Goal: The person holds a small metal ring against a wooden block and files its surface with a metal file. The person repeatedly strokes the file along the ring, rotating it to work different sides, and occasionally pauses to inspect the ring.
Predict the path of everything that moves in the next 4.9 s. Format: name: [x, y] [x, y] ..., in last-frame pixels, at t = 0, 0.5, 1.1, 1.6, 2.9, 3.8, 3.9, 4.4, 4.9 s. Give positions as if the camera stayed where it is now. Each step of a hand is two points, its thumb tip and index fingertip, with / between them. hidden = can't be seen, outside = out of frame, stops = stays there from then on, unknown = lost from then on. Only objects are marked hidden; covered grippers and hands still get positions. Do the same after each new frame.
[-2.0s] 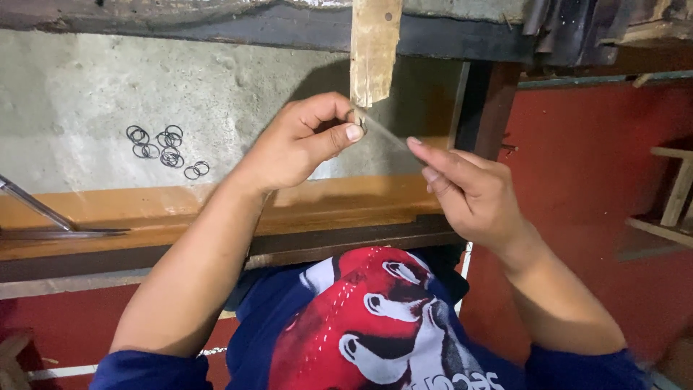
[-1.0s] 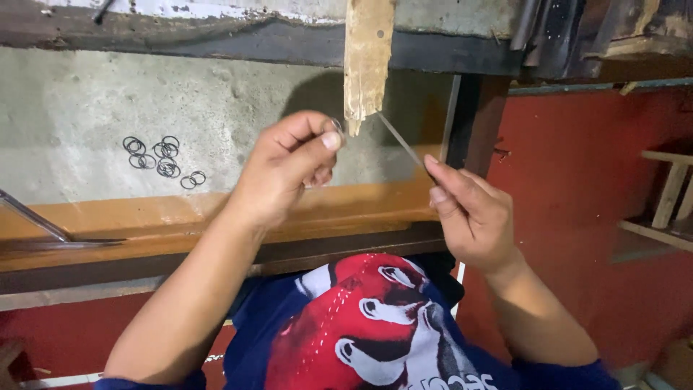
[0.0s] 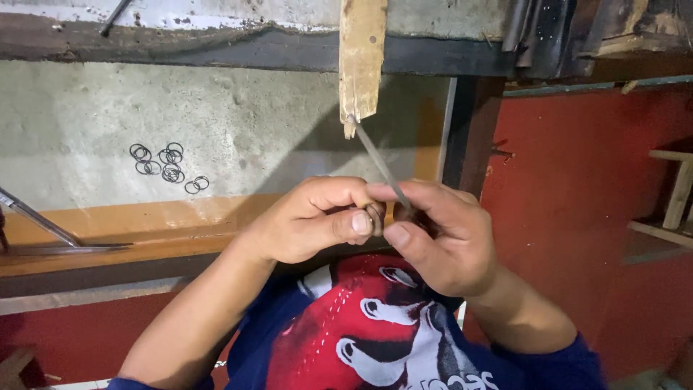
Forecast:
small metal ring: [374, 220] [358, 169] [346, 138] stops
metal file: [382, 166] [389, 137] [377, 156] [378, 158] [355, 130] [344, 122] [360, 139] [362, 140] [422, 189]
left hand: [371, 220]/[368, 233] [352, 172]/[361, 179] [342, 142]/[352, 147] [342, 139]/[351, 147] [339, 137]/[345, 149] [340, 138]/[344, 148] [341, 139]/[345, 149] [343, 138]/[345, 148] [342, 141]/[350, 151]
right hand: [391, 221]/[376, 189] [407, 198]/[394, 154] [407, 193]/[391, 167] [411, 192]/[393, 169] [394, 176]/[376, 151] [378, 164]/[355, 134] [395, 186]/[379, 161] [395, 185]/[380, 159] [440, 225]/[431, 198]

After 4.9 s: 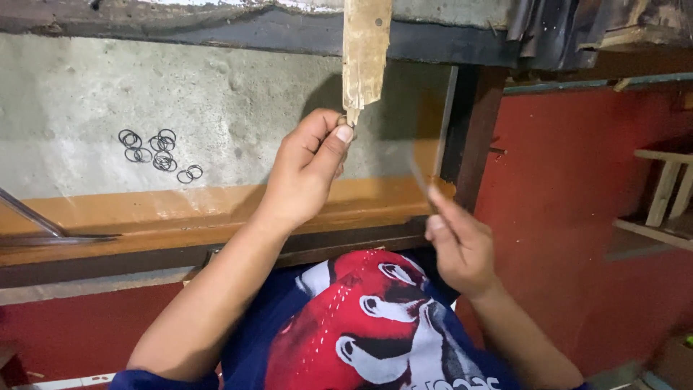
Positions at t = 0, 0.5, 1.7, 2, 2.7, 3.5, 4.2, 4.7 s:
small metal ring: [345, 124] [379, 235] [386, 229] [387, 228] [344, 162] [346, 129] stops
metal file: [421, 182] [405, 186] [407, 195] [404, 188] [378, 140] [379, 147] [366, 136] [363, 132]
left hand: [342, 130]/[350, 141] [373, 240]/[373, 250] [381, 228]/[379, 226] [381, 228]/[378, 228] [343, 165]/[337, 174] [345, 131]/[341, 140] [347, 132]/[344, 139] [345, 131]/[346, 137]
right hand: [439, 218]/[430, 191] [392, 225]/[378, 209] [404, 229]/[394, 220] [403, 222]/[393, 217] [403, 183]/[391, 155] [414, 187]/[401, 165] [409, 173]/[390, 155] [407, 166]/[388, 151]

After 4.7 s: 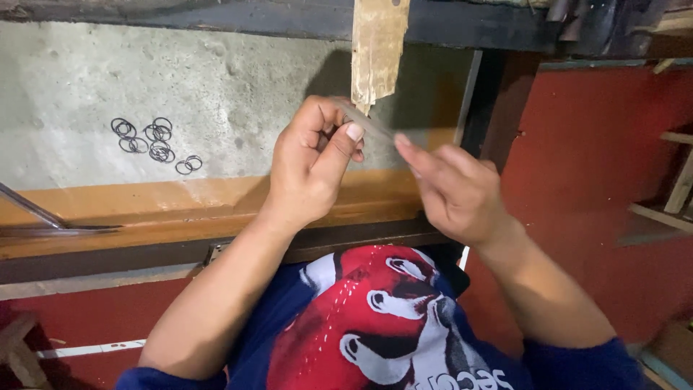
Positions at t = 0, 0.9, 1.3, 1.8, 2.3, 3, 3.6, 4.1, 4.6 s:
small metal ring: [353, 122] [352, 121] [354, 119] [355, 118] [392, 240] [391, 237] [364, 170] [357, 132] [358, 133]
metal file: [371, 126] [382, 135] [382, 124] [402, 100] [401, 185] [397, 220] [389, 131] [359, 111] [351, 110]
left hand: [352, 126]/[353, 132] [351, 123]/[355, 128] [352, 126]/[357, 128] [355, 126]/[357, 130] [390, 248]/[397, 248] [371, 251]/[380, 215] [351, 167]/[352, 161] [341, 128]/[350, 131] [340, 128]/[346, 131]
right hand: [419, 164]/[399, 148] [429, 172]/[406, 151] [430, 165]/[405, 141] [443, 159]/[427, 122] [404, 224]/[391, 218] [412, 234]/[409, 230] [425, 179]/[403, 167] [395, 154]/[382, 149] [387, 146]/[379, 147]

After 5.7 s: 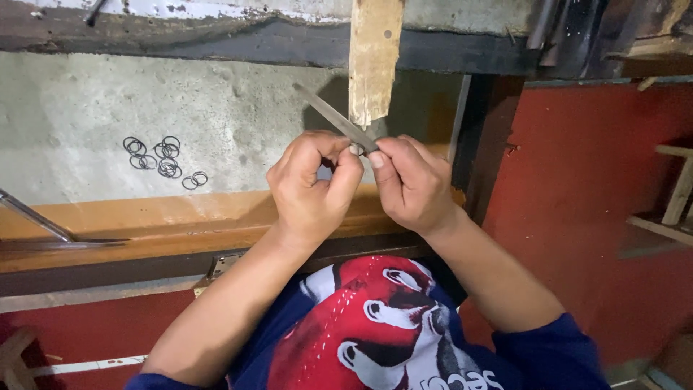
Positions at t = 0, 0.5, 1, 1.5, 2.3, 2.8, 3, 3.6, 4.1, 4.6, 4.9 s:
small metal ring: [355, 149] [356, 148] [356, 149] [357, 149] [356, 148] [356, 148] [357, 148] [397, 251] stops
metal file: [339, 120] [393, 153] [364, 140] [350, 129] [380, 154] [361, 138] [403, 161] [440, 214] [437, 217] [437, 224] [442, 220]
left hand: [343, 144]/[347, 144] [341, 144]/[345, 143] [344, 144]/[346, 143] [343, 145]/[345, 142] [344, 145]/[346, 143] [344, 143]/[345, 141] [344, 144]/[347, 142] [393, 244]/[402, 240] [388, 248]/[387, 240] [386, 250]/[387, 246] [390, 244]/[395, 242]
right hand: [378, 152]/[372, 153] [421, 182]/[416, 183] [399, 170]/[394, 169] [388, 160]/[384, 160] [413, 185]/[409, 184] [401, 168]/[393, 171] [429, 189]/[427, 188] [399, 258]/[406, 248] [402, 270]/[415, 251] [407, 281]/[414, 252] [404, 267]/[418, 247]

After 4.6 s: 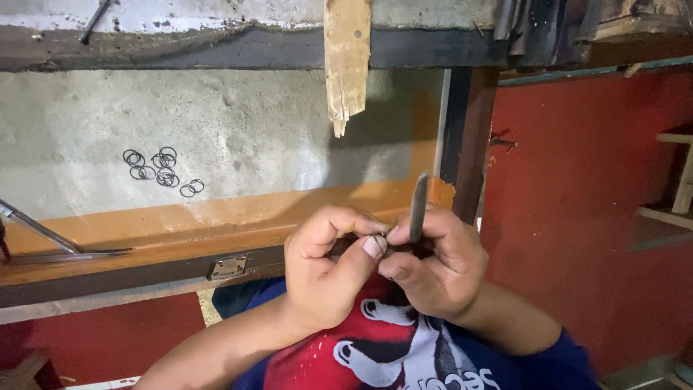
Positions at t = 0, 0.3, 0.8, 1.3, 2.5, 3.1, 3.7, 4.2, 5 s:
small metal ring: [382, 241] [380, 237] [360, 194] [343, 142] [340, 138] stops
metal file: [418, 209] [423, 206] [389, 175] [378, 157] [369, 147] [379, 147] [373, 153] [377, 152] [359, 141]
left hand: [372, 238]/[373, 234] [376, 232]/[380, 231] [361, 193]/[366, 192] [340, 146]/[342, 146] stops
right hand: [392, 265]/[399, 239] [390, 253]/[403, 234] [415, 223]/[404, 188] [415, 204]/[401, 181] [420, 184]/[395, 166] [425, 184]/[399, 167] [420, 187]/[396, 171] [418, 187]/[396, 171] [411, 176]/[383, 159]

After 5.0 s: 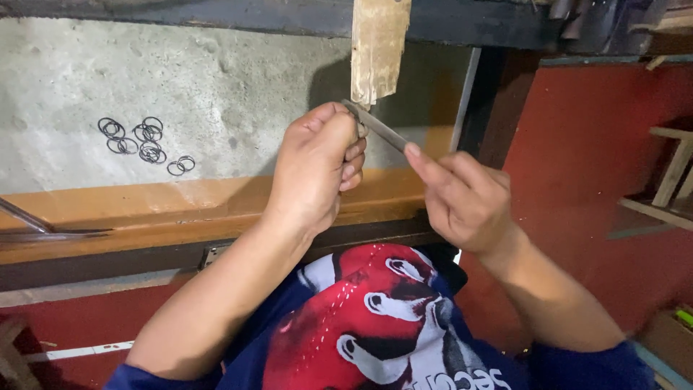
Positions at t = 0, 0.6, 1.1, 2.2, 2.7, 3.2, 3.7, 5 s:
small metal ring: [358, 124] [359, 126] [358, 125] [360, 126] [382, 197] [403, 276] [406, 284] [359, 129]
metal file: [379, 129] [389, 134] [383, 129] [389, 136] [432, 153] [459, 213] [472, 240] [370, 111]
left hand: [356, 135]/[358, 134] [355, 132]/[357, 133] [358, 132]/[355, 133] [356, 133]/[353, 135] [377, 195]/[383, 193] [398, 288]/[399, 266] [407, 302]/[393, 278] [354, 132]/[353, 136]
right hand: [433, 172]/[405, 151] [445, 174]/[416, 155] [439, 171]/[412, 150] [441, 179]/[412, 160] [429, 219]/[430, 178] [406, 282]/[416, 262] [432, 288]/[418, 265] [403, 147]/[388, 149]

